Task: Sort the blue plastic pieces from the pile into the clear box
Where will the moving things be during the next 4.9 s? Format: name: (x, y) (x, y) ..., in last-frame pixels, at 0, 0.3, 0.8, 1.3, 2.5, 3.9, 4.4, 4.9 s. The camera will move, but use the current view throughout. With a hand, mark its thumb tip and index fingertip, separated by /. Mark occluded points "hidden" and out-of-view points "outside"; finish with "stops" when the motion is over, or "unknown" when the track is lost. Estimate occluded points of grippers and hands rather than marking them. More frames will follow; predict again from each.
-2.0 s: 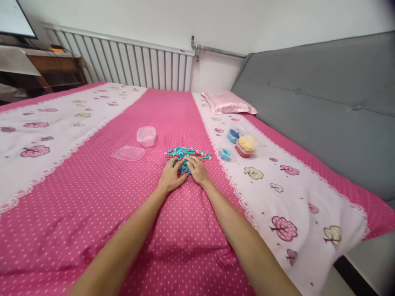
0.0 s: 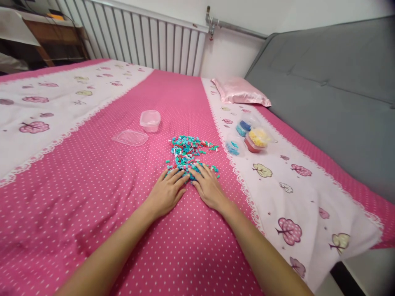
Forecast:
left hand: (185, 188)/(189, 176) (186, 189)/(189, 176) (183, 183)/(181, 169) (181, 182)/(177, 168) (185, 188)/(187, 176) (175, 180)/(169, 166) (175, 181)/(172, 170) (176, 181)/(176, 173)
right hand: (194, 181)/(190, 168) (190, 181)/(187, 168) (200, 177)/(202, 165) (197, 179)/(201, 166) (217, 172)/(213, 172) (221, 176)/(218, 172) (220, 176)/(216, 166) (219, 176)/(215, 166)

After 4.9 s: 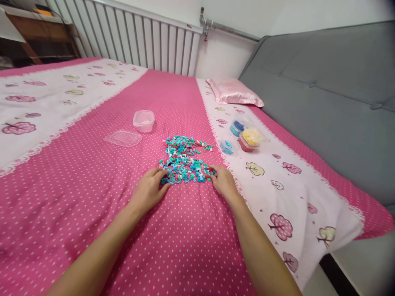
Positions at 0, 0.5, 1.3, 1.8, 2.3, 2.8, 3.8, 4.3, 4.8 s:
left hand: (170, 182)/(170, 174) (171, 183)/(174, 179) (172, 183)/(174, 179) (169, 182)/(171, 178) (167, 180)/(169, 177) (168, 180)/(168, 177) (167, 181)/(167, 177) (167, 179)/(168, 177) (169, 174)/(166, 169)
right hand: (213, 176)/(209, 166) (213, 176)/(208, 166) (213, 176)/(208, 166) (213, 175)/(208, 166) (213, 176)/(209, 167) (213, 176)/(208, 167) (224, 157)/(224, 156) (232, 146)/(231, 151) (236, 124)/(239, 128)

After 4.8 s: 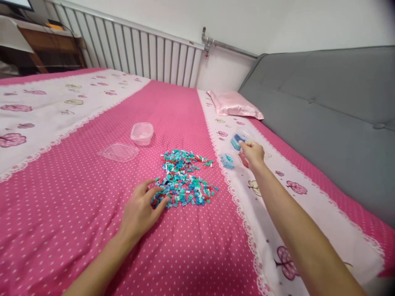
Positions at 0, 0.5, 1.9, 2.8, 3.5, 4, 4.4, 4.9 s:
clear box of dark blue pieces: (239, 138) (238, 138) (236, 128) (219, 127) (183, 216) (186, 215) (186, 215) (187, 218)
clear plastic lid: (242, 135) (240, 133) (237, 123) (220, 121) (182, 213) (188, 211) (177, 213) (255, 169)
left hand: (167, 197)/(164, 190) (171, 199)/(168, 186) (170, 200)/(167, 187) (170, 200)/(167, 186) (185, 237)/(176, 195) (190, 238)/(177, 201) (190, 233)/(177, 201) (192, 240)/(181, 204)
right hand: (239, 141)/(243, 145) (238, 136)/(252, 131) (232, 131)/(248, 125) (221, 129)/(228, 124) (182, 251)/(184, 194) (183, 250)/(193, 191) (188, 242)/(189, 211) (252, 180)/(252, 184)

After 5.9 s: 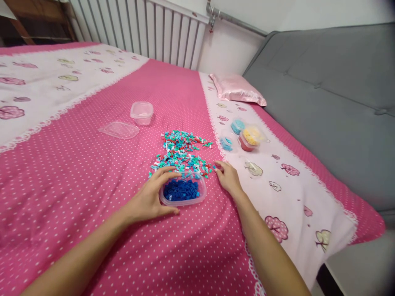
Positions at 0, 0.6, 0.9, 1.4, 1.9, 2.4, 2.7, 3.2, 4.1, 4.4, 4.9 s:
clear box of dark blue pieces: (183, 189) (184, 190) (184, 190) (184, 190) (184, 190) (184, 190) (184, 190) (190, 188) (206, 185) (202, 186) (194, 191)
left hand: (182, 210)/(183, 179) (147, 162)/(145, 164) (148, 174)/(147, 175) (155, 181)/(153, 177) (151, 171)/(149, 165) (159, 169)/(155, 162) (172, 184)/(170, 177) (152, 167)/(150, 165) (164, 180)/(167, 178) (161, 179)/(164, 179) (159, 171)/(160, 172)
right hand: (218, 169)/(215, 163) (211, 167)/(207, 165) (201, 180)/(198, 178) (200, 176)/(200, 174) (208, 167)/(209, 163) (205, 170)/(202, 166) (193, 182)/(188, 176) (201, 179)/(194, 174) (211, 179)/(207, 175) (207, 181)/(203, 177) (200, 184)/(196, 180)

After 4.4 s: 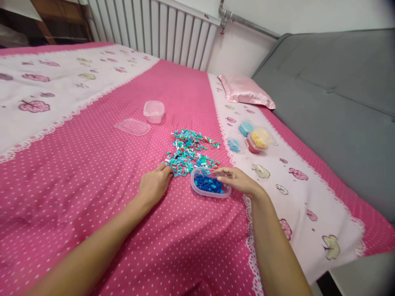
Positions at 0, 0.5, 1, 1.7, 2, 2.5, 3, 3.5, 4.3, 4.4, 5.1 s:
clear box of dark blue pieces: (210, 183) (202, 187) (195, 190) stops
left hand: (171, 174)/(173, 175) (171, 166)/(171, 167) (186, 182)/(192, 181) (161, 177)/(168, 173) (165, 174)/(168, 159) (162, 167)/(168, 160) (172, 171)/(171, 167) (170, 170)/(171, 169) (175, 171)/(178, 171) stops
right hand: (216, 178)/(211, 175) (209, 181)/(205, 177) (202, 181)/(197, 177) stops

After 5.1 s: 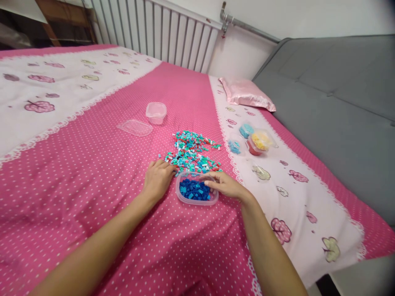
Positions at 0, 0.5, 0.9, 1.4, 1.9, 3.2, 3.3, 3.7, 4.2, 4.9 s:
clear box of dark blue pieces: (197, 189) (196, 189) (196, 192) (196, 205) (171, 178) (165, 188) (169, 189) (182, 191) (189, 189) (191, 192)
left hand: (176, 172)/(177, 172) (185, 178)/(189, 175) (195, 211)/(197, 174) (192, 219)/(203, 189) (165, 190)/(174, 165) (154, 203)/(166, 172) (157, 204)/(170, 172) (171, 208)/(181, 174) (183, 207)/(186, 171) (186, 209)/(189, 178)
right hand: (203, 182)/(197, 180) (202, 182)/(196, 180) (202, 185)/(196, 181) (206, 172)/(202, 173) (199, 175)/(197, 176) (193, 175)/(188, 168) (195, 174)/(189, 167) (201, 169)/(197, 164) (195, 187)/(189, 179) (219, 166)/(216, 161)

